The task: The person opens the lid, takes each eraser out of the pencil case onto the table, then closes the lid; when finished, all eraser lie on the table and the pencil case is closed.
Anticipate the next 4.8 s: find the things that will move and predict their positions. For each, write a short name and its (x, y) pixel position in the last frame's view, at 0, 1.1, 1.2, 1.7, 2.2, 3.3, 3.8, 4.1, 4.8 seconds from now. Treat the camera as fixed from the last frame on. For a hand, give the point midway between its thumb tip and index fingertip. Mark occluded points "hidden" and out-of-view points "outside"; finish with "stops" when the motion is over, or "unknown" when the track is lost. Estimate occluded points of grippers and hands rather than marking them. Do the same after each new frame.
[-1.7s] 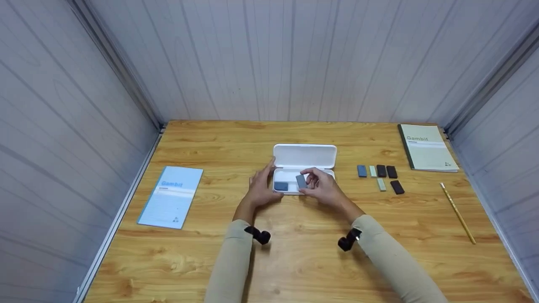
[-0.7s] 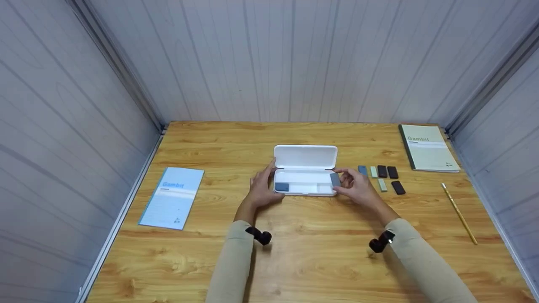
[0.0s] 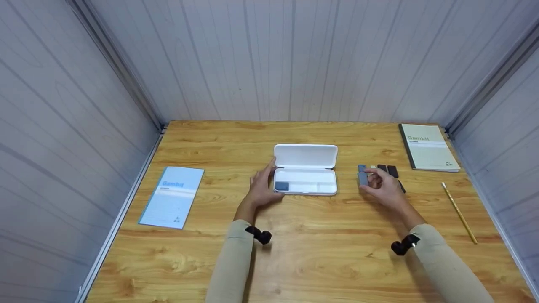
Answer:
gray eraser: (363, 178) (371, 184) stops
right hand: (360, 177) (368, 182) (368, 182) (368, 181) (358, 181) (317, 180) (303, 180) (296, 182) (286, 187)

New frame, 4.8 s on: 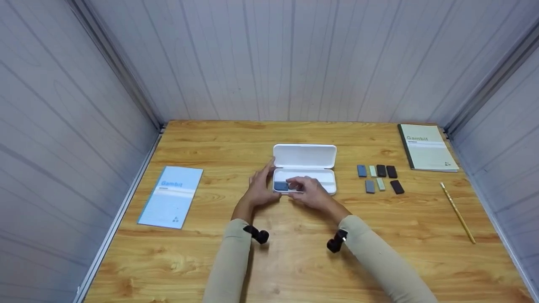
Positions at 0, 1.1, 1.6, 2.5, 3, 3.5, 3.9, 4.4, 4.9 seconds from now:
blue eraser: (281, 186) (281, 186) (281, 186) (280, 185) (280, 186) (286, 184) (298, 181) (314, 177) (334, 176)
right hand: (285, 187) (282, 190) (282, 190) (281, 186) (281, 187) (287, 184) (298, 182) (314, 175) (332, 170)

